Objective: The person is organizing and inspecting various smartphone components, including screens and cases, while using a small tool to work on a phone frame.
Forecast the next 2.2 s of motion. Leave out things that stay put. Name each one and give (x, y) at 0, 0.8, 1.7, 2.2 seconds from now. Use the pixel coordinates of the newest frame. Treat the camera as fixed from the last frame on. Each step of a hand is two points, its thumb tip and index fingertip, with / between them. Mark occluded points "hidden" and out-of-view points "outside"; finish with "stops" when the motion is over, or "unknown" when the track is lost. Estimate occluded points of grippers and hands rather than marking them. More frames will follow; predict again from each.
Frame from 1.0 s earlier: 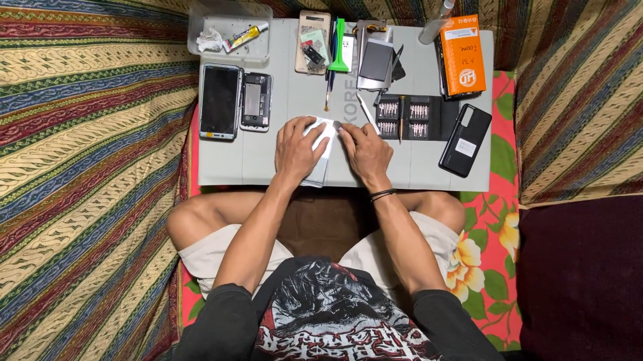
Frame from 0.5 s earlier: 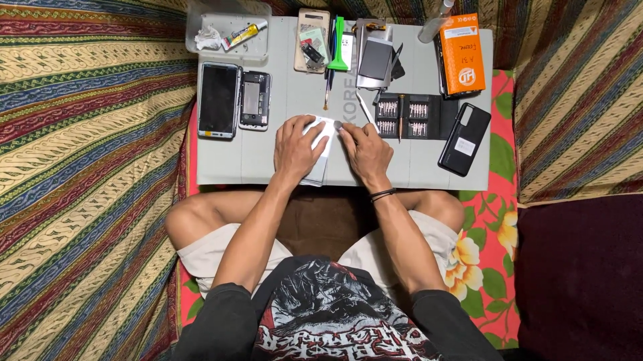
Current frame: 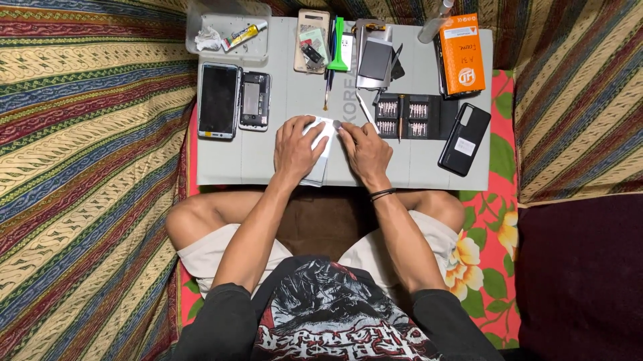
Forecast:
left hand: (327, 138)/(324, 126) (327, 136)/(324, 125) (268, 52)/(266, 51) (222, 42)/outside

